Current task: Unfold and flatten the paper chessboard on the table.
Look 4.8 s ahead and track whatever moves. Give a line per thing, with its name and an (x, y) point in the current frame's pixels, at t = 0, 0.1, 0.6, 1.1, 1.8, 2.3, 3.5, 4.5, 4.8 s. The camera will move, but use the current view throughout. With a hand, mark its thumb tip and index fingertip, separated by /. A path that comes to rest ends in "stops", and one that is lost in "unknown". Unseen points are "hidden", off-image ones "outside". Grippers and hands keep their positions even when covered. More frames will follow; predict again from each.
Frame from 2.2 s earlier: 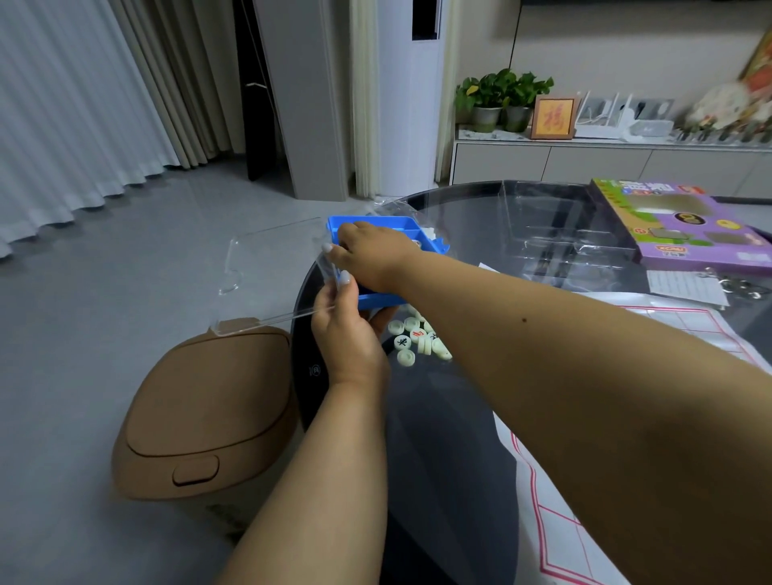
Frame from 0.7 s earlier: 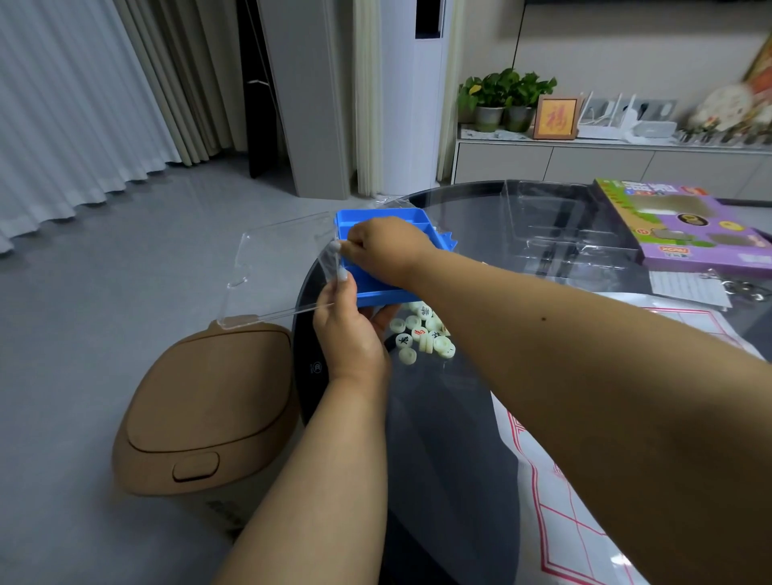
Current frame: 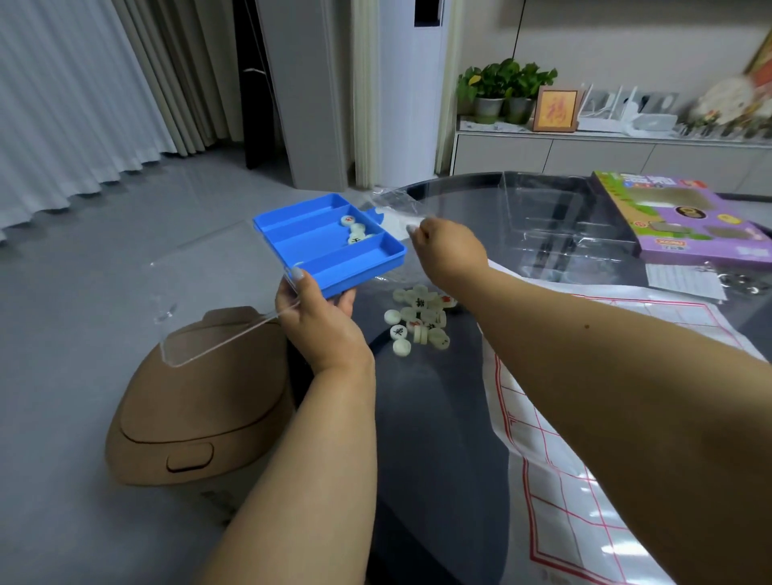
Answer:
blue tray with clear lid: (328, 245) (326, 244) (334, 243) (343, 242) (347, 241) (351, 242) (388, 247) (390, 250) (394, 249)
left hand: (298, 270)/(304, 264) (295, 270)/(301, 264) (299, 268)/(306, 262) (308, 265)/(315, 256) (317, 264)/(326, 253) (321, 262)/(333, 252) (340, 266)/(353, 260) (342, 267)/(354, 258) (345, 265)/(362, 258)
right hand: (414, 221)/(428, 247) (407, 241)/(419, 260) (405, 250)/(403, 272) (431, 154)/(406, 195) (363, 196)/(360, 231) (348, 188)/(339, 214) (336, 234)/(348, 240) (339, 234)/(352, 249) (335, 233)/(356, 258)

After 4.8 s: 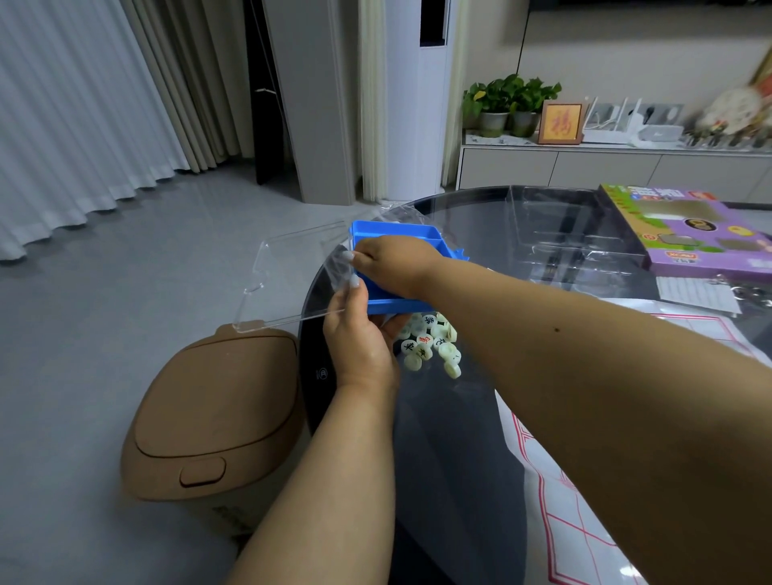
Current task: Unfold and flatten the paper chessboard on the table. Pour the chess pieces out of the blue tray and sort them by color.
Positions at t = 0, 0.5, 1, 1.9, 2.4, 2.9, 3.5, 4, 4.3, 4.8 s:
blue tray with clear lid: (404, 265) (399, 263) (345, 258) (344, 263) (349, 261) (362, 258) (408, 239) (427, 230) (429, 241) (421, 250)
left hand: (356, 281)/(373, 274) (360, 279)/(371, 269) (316, 284)/(319, 276) (312, 287)/(315, 284) (314, 287)/(320, 282) (322, 285)/(335, 273) (367, 268)/(376, 259) (389, 234)/(396, 239) (401, 246)/(402, 250) (428, 275)/(426, 282)
right hand: (346, 251)/(367, 274) (374, 217)/(392, 239) (438, 216)/(445, 237) (407, 283)/(423, 290) (418, 256)/(418, 274) (468, 215)/(447, 240) (452, 232)/(442, 234) (507, 225)/(495, 242) (485, 252)/(467, 294) (500, 297)/(494, 335)

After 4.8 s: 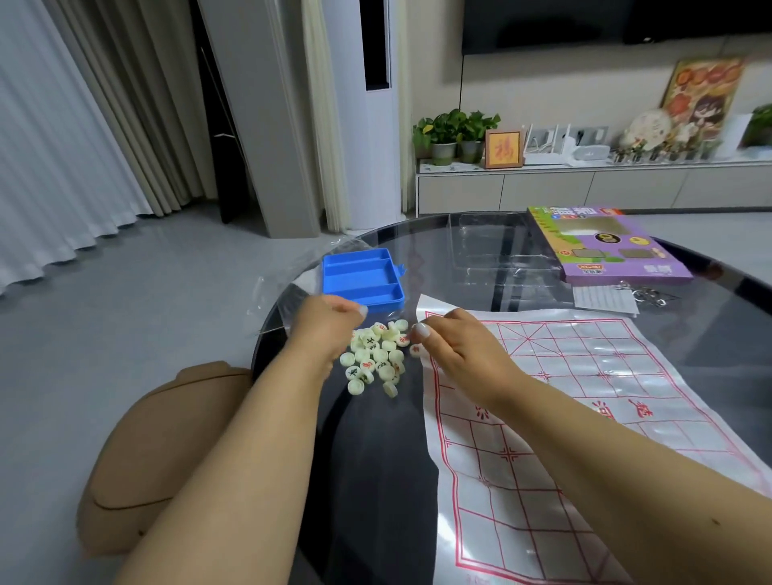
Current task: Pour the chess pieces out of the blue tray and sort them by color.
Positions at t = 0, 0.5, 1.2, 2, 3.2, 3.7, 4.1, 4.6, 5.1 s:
white paper chessboard with red grid: (563, 411) (563, 411) (563, 411) (563, 411) (563, 411) (563, 411) (584, 415) stops
left hand: (363, 306)/(363, 312) (364, 388)/(352, 365) (348, 374)/(347, 373) (348, 372)/(348, 381) (339, 373)/(345, 361) (354, 361)/(361, 351) (357, 359)/(364, 351) (343, 359)/(349, 349) (339, 366)/(342, 354)
right hand: (418, 321)/(422, 354) (377, 385)/(382, 361) (379, 404)/(378, 385) (389, 376)/(381, 353) (370, 364)/(362, 356) (404, 364)/(393, 348) (421, 369)/(418, 346) (434, 343)/(423, 335) (419, 346)/(403, 333)

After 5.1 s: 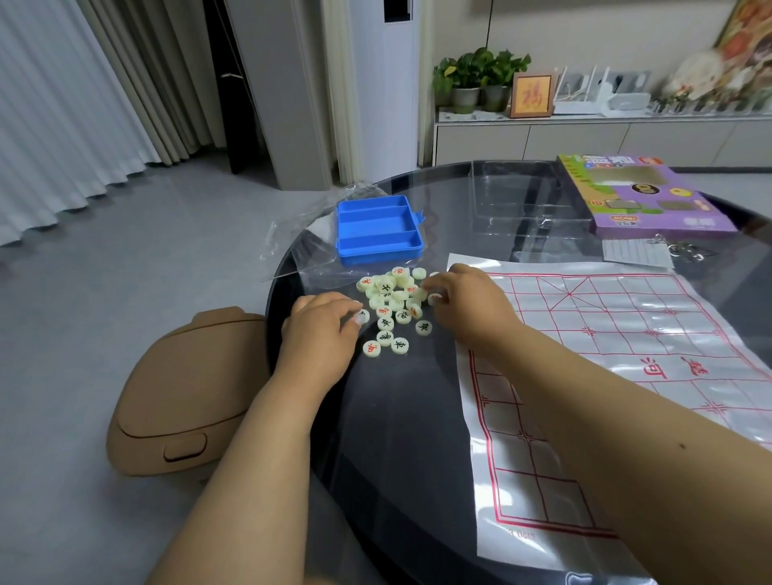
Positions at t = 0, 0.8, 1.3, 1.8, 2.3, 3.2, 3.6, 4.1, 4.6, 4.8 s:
round chess piece with black character: (399, 345) (399, 345) (399, 345) (399, 345) (399, 345) (399, 345) (399, 345) (422, 332) stops
round chess piece with red character: hidden hidden hidden hidden hidden (401, 321) (389, 330) (387, 341) stops
round chess piece with red character: hidden hidden hidden hidden hidden hidden (366, 313) (372, 320) (367, 329) (367, 329)
round chess piece with black character: (361, 316) (351, 321) (348, 318) (346, 326) (346, 326) hidden hidden hidden hidden hidden
left hand: (355, 311)/(359, 299) (352, 318)/(355, 304) (337, 303)/(340, 312) (366, 315)/(373, 313) (362, 323)/(353, 302) (383, 299)/(362, 284) (361, 319)/(338, 281) (347, 311)/(379, 309) (364, 308)/(379, 300) (364, 292)/(371, 289)
right hand: (438, 294)/(421, 281) (408, 308)/(413, 302) (423, 301)/(418, 306) (422, 307)/(395, 301) (414, 309)/(387, 309) (428, 310)/(399, 315) (417, 321)/(384, 326) (435, 317)/(414, 330) (428, 300)/(407, 296) (408, 299)/(407, 291)

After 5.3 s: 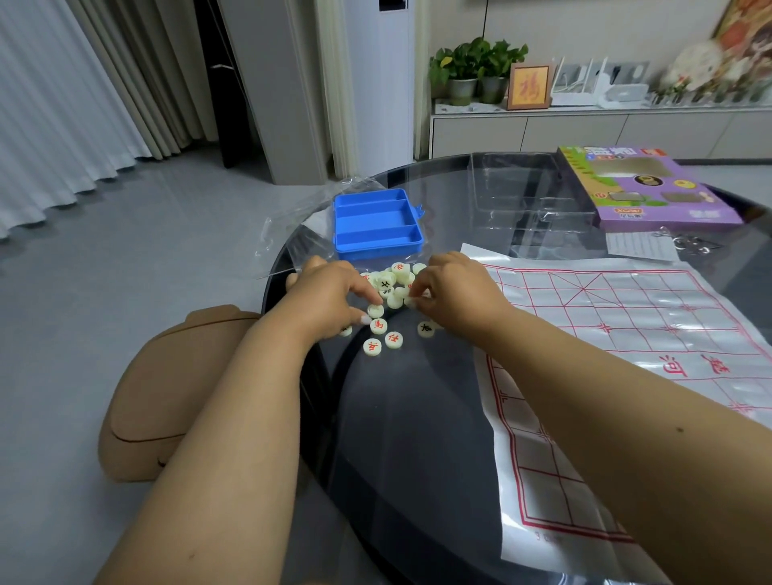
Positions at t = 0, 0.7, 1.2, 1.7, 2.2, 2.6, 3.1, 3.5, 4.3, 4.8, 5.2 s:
round chess piece with red character: (411, 300) (404, 319) (402, 335) stops
round chess piece with black character: hidden hidden (393, 305) (392, 314) (391, 320) (387, 315) hidden hidden hidden hidden hidden
left hand: (374, 317)/(387, 299) (366, 286)/(357, 305) (375, 305)/(379, 308) (348, 305)/(357, 302) (343, 299)/(351, 289) (370, 301)/(384, 311) (410, 298)/(420, 312) (344, 275)/(369, 293) (312, 268)/(341, 286) stops
right hand: (408, 295)/(408, 288) (423, 312)/(396, 305) (395, 300)/(384, 293) (391, 299)/(392, 301) (407, 290)/(398, 277) (457, 293)/(426, 294) (460, 306)/(435, 304) (408, 302)/(382, 289) (407, 289)/(411, 293) (376, 273)/(385, 263) (381, 290)/(382, 287)

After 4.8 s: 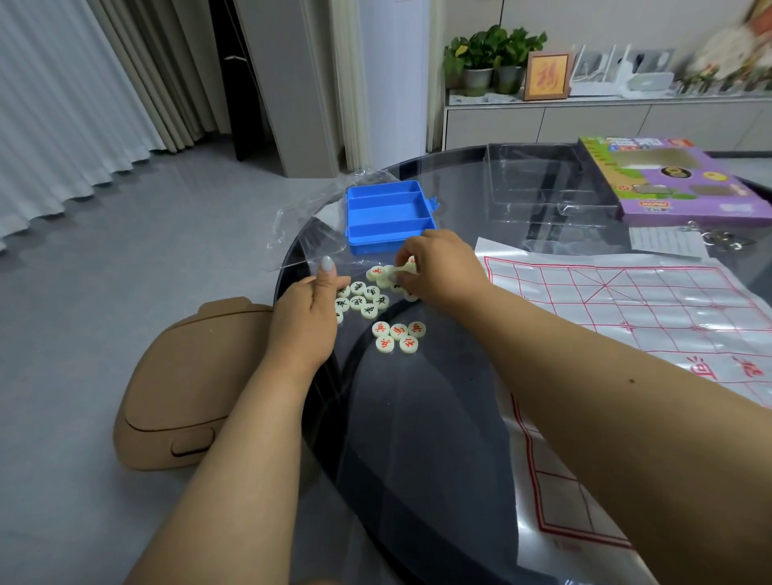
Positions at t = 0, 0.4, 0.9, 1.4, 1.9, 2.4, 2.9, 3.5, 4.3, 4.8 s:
white paper chessboard with red grid: (656, 364) (656, 364) (656, 364) (656, 364) (656, 364) (686, 376) (689, 377) stops
round chess piece with red character: hidden hidden (437, 289) (433, 300) (436, 313) (436, 313) (436, 313) (433, 337) stops
left hand: (323, 256)/(354, 274) (328, 257)/(356, 274) (327, 255)/(355, 275) (347, 268)/(387, 286) (375, 278)/(390, 277) (382, 283)/(411, 289) (385, 287)/(402, 275) (367, 276)/(390, 285) (361, 269)/(370, 317) (370, 274)/(379, 322)
right hand: (390, 266)/(398, 256) (395, 284)/(395, 281) (465, 290)/(444, 281) (440, 310)/(437, 295) (458, 301)/(411, 286) (450, 291)/(431, 286) (439, 289)/(416, 286) (424, 321)/(421, 312) (424, 309)/(413, 304) (428, 299)/(419, 296)

